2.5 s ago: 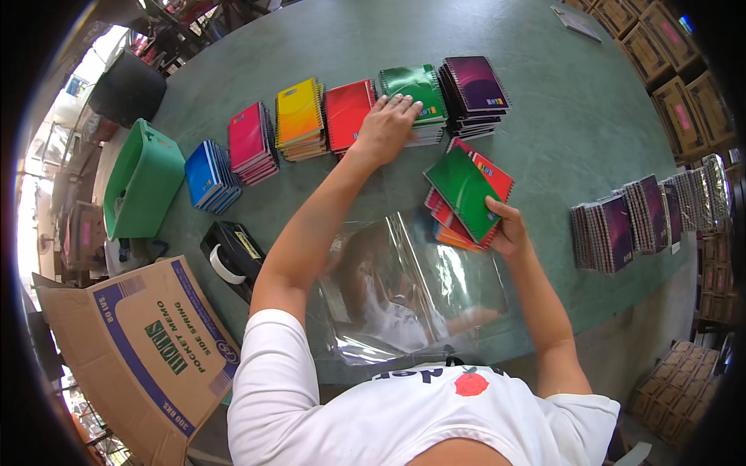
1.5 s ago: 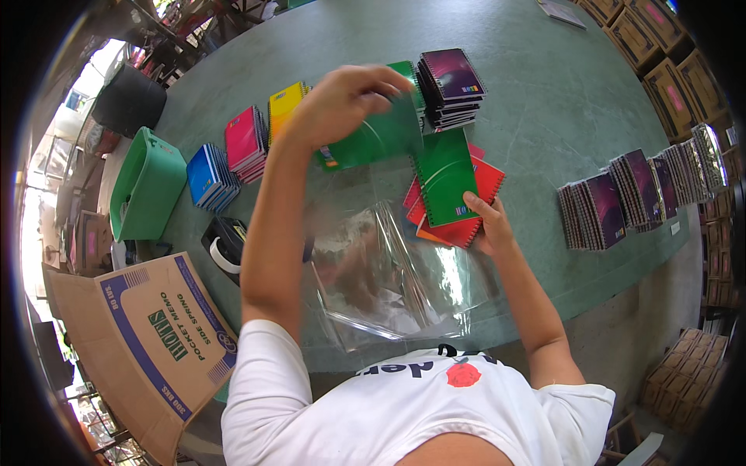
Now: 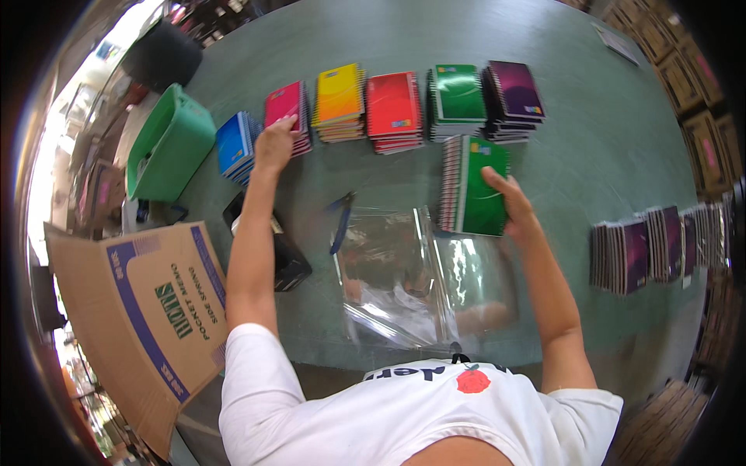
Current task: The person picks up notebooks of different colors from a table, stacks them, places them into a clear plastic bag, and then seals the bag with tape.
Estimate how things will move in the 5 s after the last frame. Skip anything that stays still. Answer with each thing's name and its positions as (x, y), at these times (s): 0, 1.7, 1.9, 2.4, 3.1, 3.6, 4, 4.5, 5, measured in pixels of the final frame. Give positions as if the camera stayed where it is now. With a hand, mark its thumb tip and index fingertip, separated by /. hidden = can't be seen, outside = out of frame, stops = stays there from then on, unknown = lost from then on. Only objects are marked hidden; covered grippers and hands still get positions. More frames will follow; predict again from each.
stack of assorted spiral notebooks: (476, 186) (519, 270) (517, 301) (427, 291) (437, 300) (432, 277) stops
left hand: (296, 132)/(290, 113) (551, 169)/(566, 167) (460, 295)/(508, 282) (433, 319)/(395, 263) (436, 311)/(419, 274) (443, 302)/(433, 282) (439, 290)/(418, 287) (508, 318)/(498, 314) (500, 312)/(494, 310)
right hand: (487, 169)/(473, 170) (553, 244)/(524, 242) (530, 262)/(498, 262) (419, 322)/(451, 244) (427, 317)/(450, 268) (437, 271)/(451, 270) (431, 266)/(456, 274) (496, 218)/(496, 245) (513, 282)/(500, 298)

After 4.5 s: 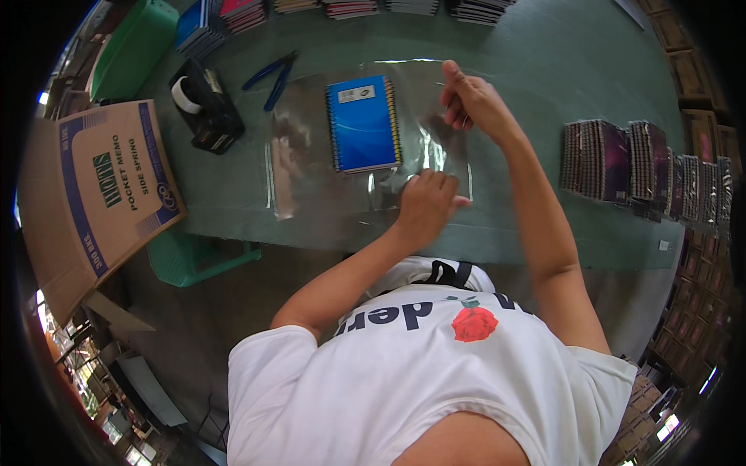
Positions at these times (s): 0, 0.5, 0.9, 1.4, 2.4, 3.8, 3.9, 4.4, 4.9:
left hand: (460, 197)/(448, 190) (450, 187)/(443, 185) (352, 126)/(346, 120) (372, 53)/(382, 47) (304, 88)/(305, 83) (210, 77)/(207, 89) (194, 115)/(202, 128) (209, 152)/(207, 156) (370, 119)/(343, 98)
right hand: (447, 66)/(449, 109) (468, 153)/(453, 175) (393, 153)/(393, 127) (365, 169)/(365, 139) (363, 165)/(357, 120) (369, 160)/(378, 137) (371, 148)/(380, 132) (383, 144)/(365, 91) (381, 142)/(401, 73)

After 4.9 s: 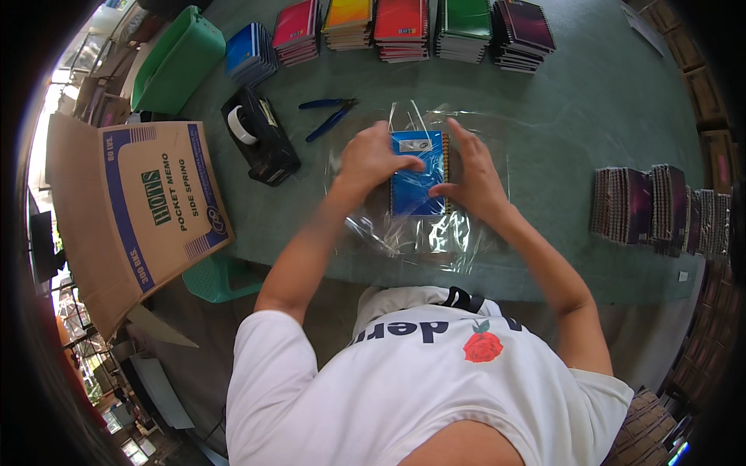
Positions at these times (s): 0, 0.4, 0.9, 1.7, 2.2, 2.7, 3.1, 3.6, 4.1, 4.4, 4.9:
stack of assorted spiral notebooks: (418, 172) (433, 166) (428, 173) (429, 168) (426, 174) (427, 174) (430, 164) (419, 179) (407, 193) (413, 187) (420, 182)
clear plastic wrapper: (418, 177) (434, 169) (429, 175) (430, 169) (427, 173) (429, 173) (432, 164) (422, 179) (411, 193) (417, 187) (423, 183)
left hand: (422, 165)/(395, 142) (421, 194)/(401, 133) (422, 194)/(411, 148) (370, 133)/(423, 120) (388, 208)/(375, 179) (413, 183)/(416, 165) (413, 174)/(424, 153) (259, 144)/(252, 145) (271, 178)/(271, 190) (396, 187)/(402, 207) (485, 241)/(478, 235)
right hand: (432, 188)/(451, 123) (438, 199)/(460, 141) (424, 208)/(446, 146) (477, 137)/(436, 142) (448, 207)/(454, 181) (439, 193)/(439, 161) (438, 174)/(432, 146) (439, 202)/(428, 191) (425, 192)/(413, 176) (427, 195)/(405, 158) (411, 185)/(381, 131)

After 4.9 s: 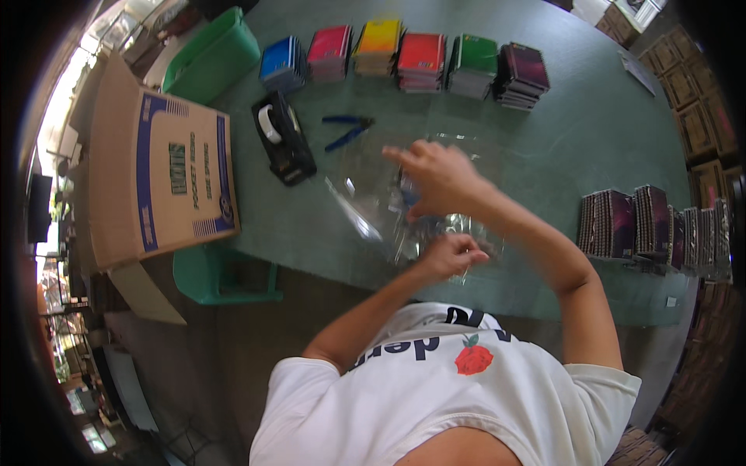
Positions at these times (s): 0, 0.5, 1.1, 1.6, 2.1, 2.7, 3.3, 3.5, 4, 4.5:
stack of assorted spiral notebooks: (427, 189) (446, 178) (445, 183) (438, 182) stops
clear plastic wrapper: (427, 196) (446, 178) (445, 183) (438, 182) stops
left hand: (479, 255)/(472, 251) (447, 199)/(435, 157) (443, 211)/(444, 177) (415, 174)/(429, 171) (434, 174)/(457, 160) (408, 195)/(423, 181) (440, 173)/(450, 171) (414, 169)/(430, 161) (436, 190)/(435, 142) (422, 199)/(433, 186)
right hand: (417, 194)/(397, 143) (447, 191)/(457, 156) (453, 214)/(473, 188) (452, 206)/(442, 187) (439, 210)/(446, 182) (451, 211)/(446, 191) (446, 212)/(435, 191) (441, 209)/(437, 190) (441, 187)/(449, 173) (456, 187)/(444, 172)

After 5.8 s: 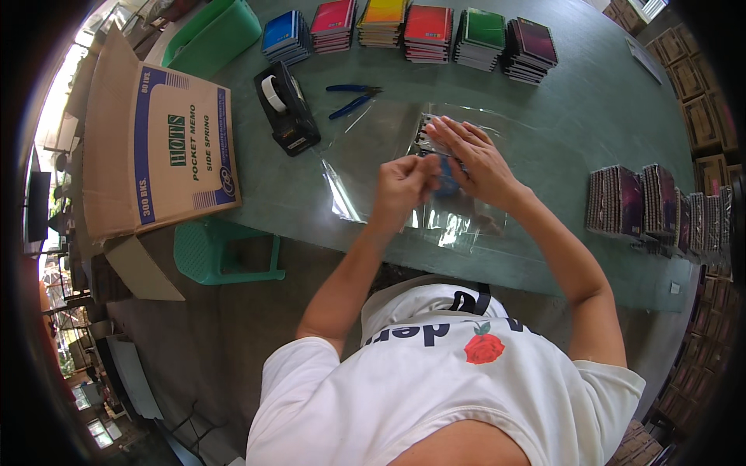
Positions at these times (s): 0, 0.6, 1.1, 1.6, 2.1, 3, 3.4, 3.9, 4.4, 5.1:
stack of assorted spiral notebooks: (445, 157) (465, 145) (640, 189) (636, 199) stops
clear plastic wrapper: (445, 157) (465, 145) (640, 189) (636, 199) stops
stack of assorted spiral notebooks: hidden hidden hidden hidden hidden (394, 70) (417, 98) (441, 103) (450, 107) (468, 113)
left hand: (428, 154)/(430, 169) (468, 171)/(472, 124) (615, 228)/(648, 211) (479, 103)/(486, 91) (308, 39)/(285, 38) (335, 42)/(332, 25) (398, 56)/(418, 49) (406, 37)/(422, 31) (402, 27)/(421, 17) (451, 60)/(451, 46)
right hand: (454, 159)/(436, 119) (500, 139)/(485, 145) (639, 237)/(645, 231) (299, 449)/(266, 408) (358, 147)/(351, 135) (397, 64)/(397, 68) (439, 73)/(420, 80) (465, 82)/(444, 85) (486, 92)/(459, 90) (484, 110)/(471, 108)

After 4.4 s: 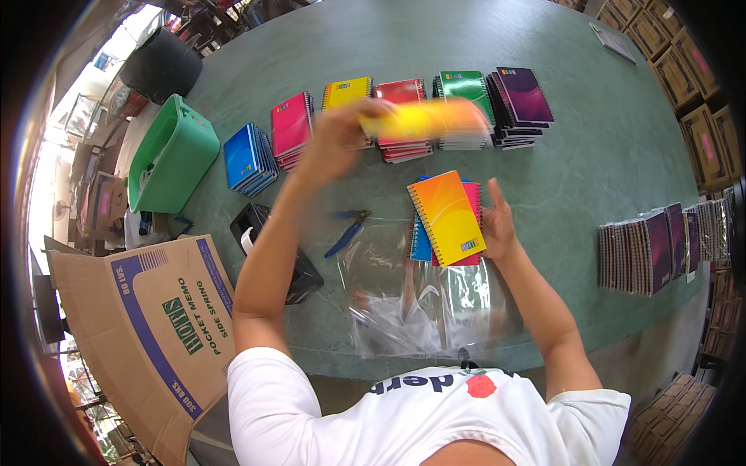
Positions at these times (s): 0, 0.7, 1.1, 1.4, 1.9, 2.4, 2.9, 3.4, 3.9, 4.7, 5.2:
stack of assorted spiral notebooks: (448, 219) (466, 215) (485, 223) (500, 219) (514, 225) (526, 246) (557, 243) (546, 250) (443, 300) (433, 308) (450, 311)
left hand: (373, 141)/(391, 122) (436, 160)/(432, 138) (476, 200)/(481, 192) (477, 125)/(472, 112) (469, 124)/(475, 116) (538, 115)/(534, 104) (555, 197)/(555, 187) (527, 292)/(545, 278) (443, 320)/(422, 275) (437, 339)/(400, 278) (438, 324)/(423, 294)
right hand: (483, 191)/(452, 193) (483, 211)/(467, 205) (524, 193)/(485, 193) (524, 220)/(502, 208) (540, 217)/(516, 209) (548, 236)/(529, 229) (581, 236)/(560, 223) (574, 242)/(542, 236) (489, 321)/(464, 253) (433, 349)/(452, 267) (440, 332)/(456, 284)

